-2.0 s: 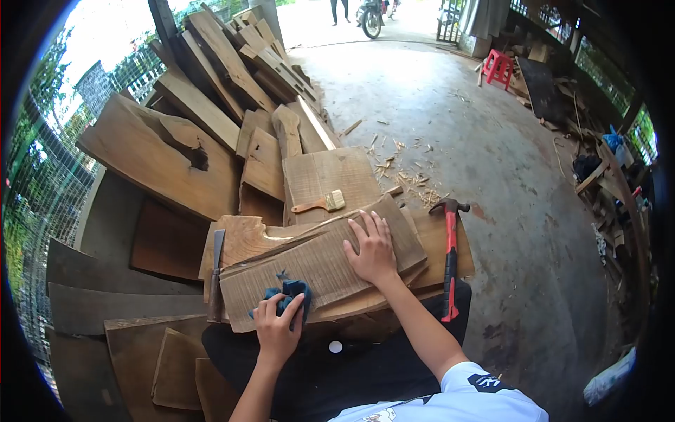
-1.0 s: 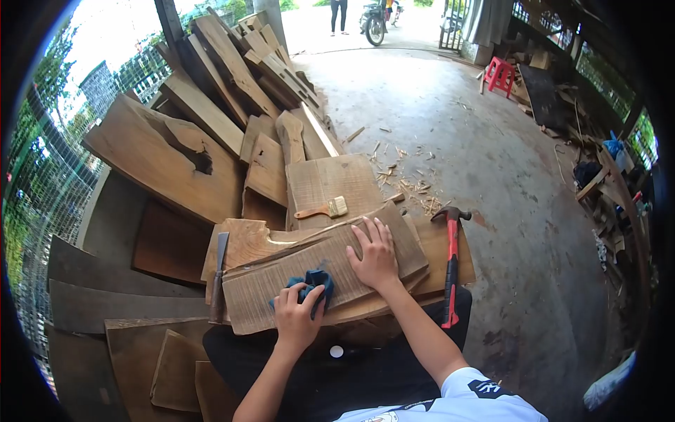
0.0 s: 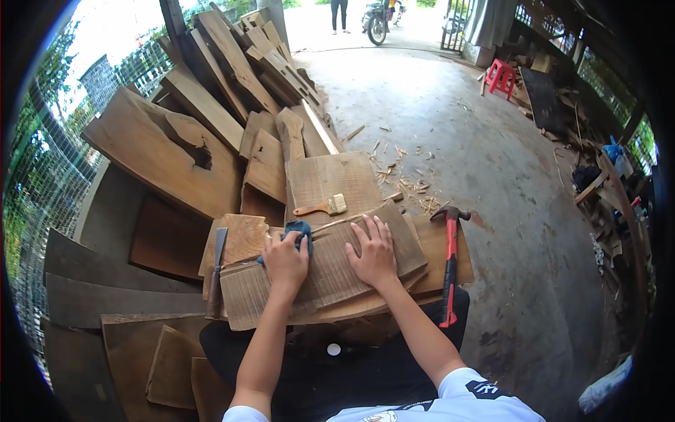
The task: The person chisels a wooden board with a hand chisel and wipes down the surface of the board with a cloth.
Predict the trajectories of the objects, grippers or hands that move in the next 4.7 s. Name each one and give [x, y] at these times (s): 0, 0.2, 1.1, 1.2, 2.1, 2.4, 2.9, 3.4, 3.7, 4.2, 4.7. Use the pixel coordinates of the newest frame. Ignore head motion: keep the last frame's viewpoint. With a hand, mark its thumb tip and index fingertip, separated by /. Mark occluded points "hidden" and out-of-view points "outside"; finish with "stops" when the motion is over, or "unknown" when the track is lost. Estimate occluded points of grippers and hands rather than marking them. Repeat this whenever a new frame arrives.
blue cloth: [294, 239] [308, 237] [304, 242] [287, 240] [296, 265] stops
left hand: [309, 241]/[303, 237] [318, 242]/[313, 236] [315, 250]/[309, 243] [297, 242]/[292, 237] [295, 370]/[272, 347] [282, 396]/[251, 382] [288, 401]/[279, 385] [283, 397]/[273, 380] [288, 418]/[276, 397] [296, 415]/[287, 390] [295, 407]/[292, 389]
right hand: [348, 245]/[355, 223] [349, 245]/[355, 224] [348, 245]/[354, 223] [351, 246]/[356, 224] [447, 333]/[446, 330] [442, 368]/[458, 347] [442, 376]/[454, 353] [440, 386]/[442, 391] [439, 394]/[446, 393] [423, 373]/[452, 340] [435, 368]/[450, 346]

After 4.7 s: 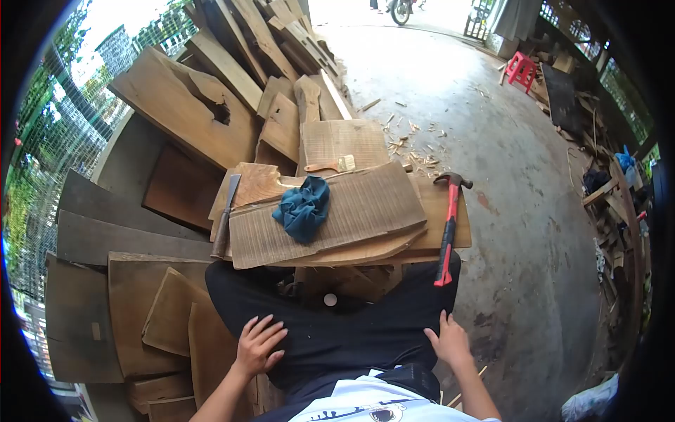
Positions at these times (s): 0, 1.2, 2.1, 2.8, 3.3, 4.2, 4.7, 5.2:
blue cloth: [303, 209] [360, 225] [377, 192] [396, 208] [386, 207] [372, 179] [365, 182] [357, 200]
rectangular saw-marked wooden board: [327, 216] [329, 219] [322, 205] [336, 215] [342, 214] [329, 219] stops
left hand: [285, 352]/[285, 332] [291, 272]/[293, 219] [290, 242]/[292, 207] [326, 241]/[324, 212] [334, 296]/[356, 262] [347, 273]/[345, 230] [342, 261]/[340, 223] [342, 259]/[341, 223]
right hand: [427, 330]/[443, 311] [355, 250]/[356, 231] [361, 206]/[357, 198] [384, 205]/[392, 194] [389, 206]/[390, 191] [351, 186]/[358, 176] [353, 169]/[357, 166] [344, 183]/[353, 182]

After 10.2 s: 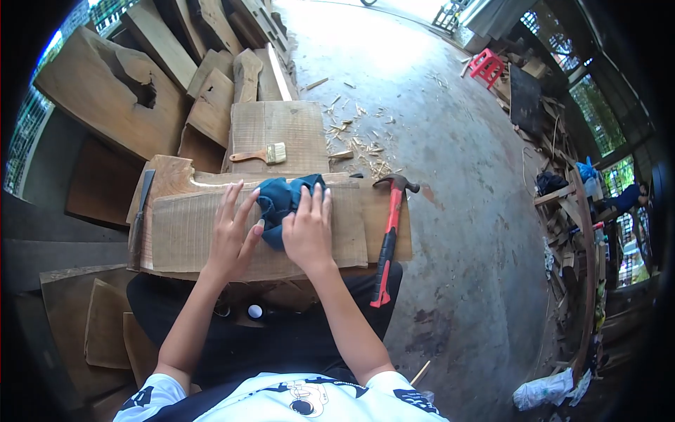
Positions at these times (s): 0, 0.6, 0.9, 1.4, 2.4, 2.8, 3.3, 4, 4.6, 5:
blue cloth: [287, 207] [289, 207] [268, 238] [271, 240] [292, 191] [253, 210] [256, 204] [220, 195] [221, 237] [229, 234]
left hand: [264, 227]/[256, 190] [262, 237]/[254, 193] [264, 229]/[252, 193] [262, 229]/[251, 194] [260, 227]/[244, 189] [248, 230]/[231, 187] [279, 234]/[270, 197] [235, 213]/[222, 200] [232, 254]/[219, 239] [240, 257]/[230, 238]
right hand: [288, 213]/[307, 188] [285, 221]/[300, 203] [268, 251]/[279, 227] [271, 250]/[283, 228] [282, 206]/[300, 186] [255, 221]/[265, 198] [287, 200]/[283, 197] [283, 205]/[281, 199] [277, 215]/[273, 205] [265, 215]/[263, 208]

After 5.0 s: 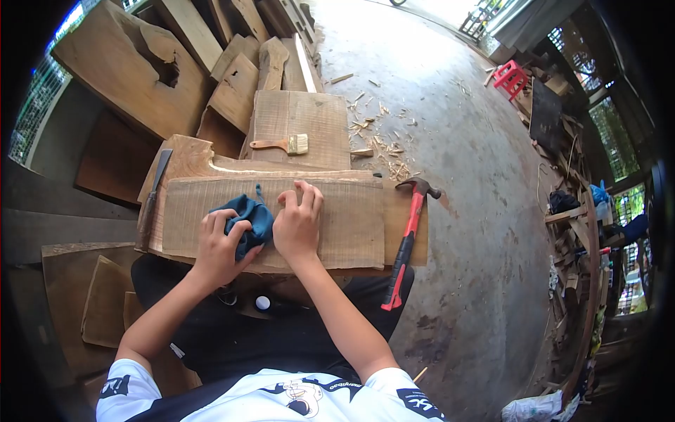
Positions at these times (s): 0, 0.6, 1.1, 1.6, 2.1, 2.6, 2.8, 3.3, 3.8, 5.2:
blue cloth: [247, 223] [221, 200] [220, 202] [218, 213] [189, 195] [203, 212] [196, 203] [229, 198] [248, 213] [224, 205]
left hand: [255, 247]/[247, 227] [230, 217]/[218, 203] [231, 220]/[219, 205] [221, 228]/[210, 210] [203, 214]/[190, 198] [211, 230]/[198, 215] [204, 219]/[192, 203] [235, 217]/[225, 199] [248, 232]/[241, 210] [227, 223]/[217, 203]

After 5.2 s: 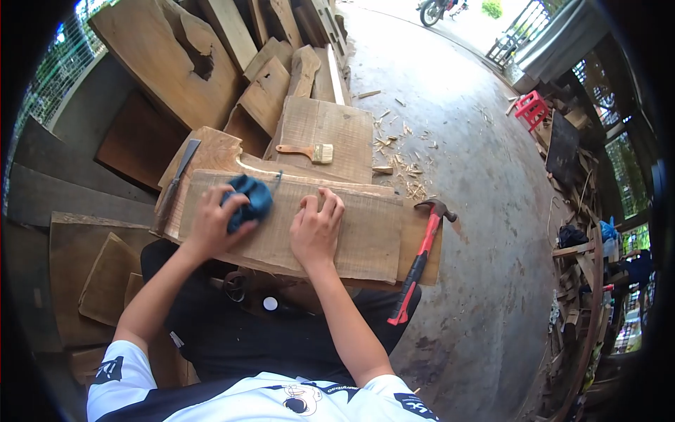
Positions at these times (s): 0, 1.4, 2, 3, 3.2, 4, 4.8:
blue cloth: [248, 202] [262, 179] [269, 197] stops
left hand: [249, 220]/[242, 199] [272, 204]/[264, 181] [279, 218]/[270, 193] [279, 219]/[269, 194] [279, 219]/[270, 194] [281, 219]/[271, 194] [282, 223]/[269, 206]
right hand: [303, 210]/[306, 204] [311, 214]/[308, 195] [289, 247]/[339, 158] [354, 408]/[477, 151] [372, 412]/[502, 175] [498, 327]/[552, 168] [475, 269]/[551, 105]

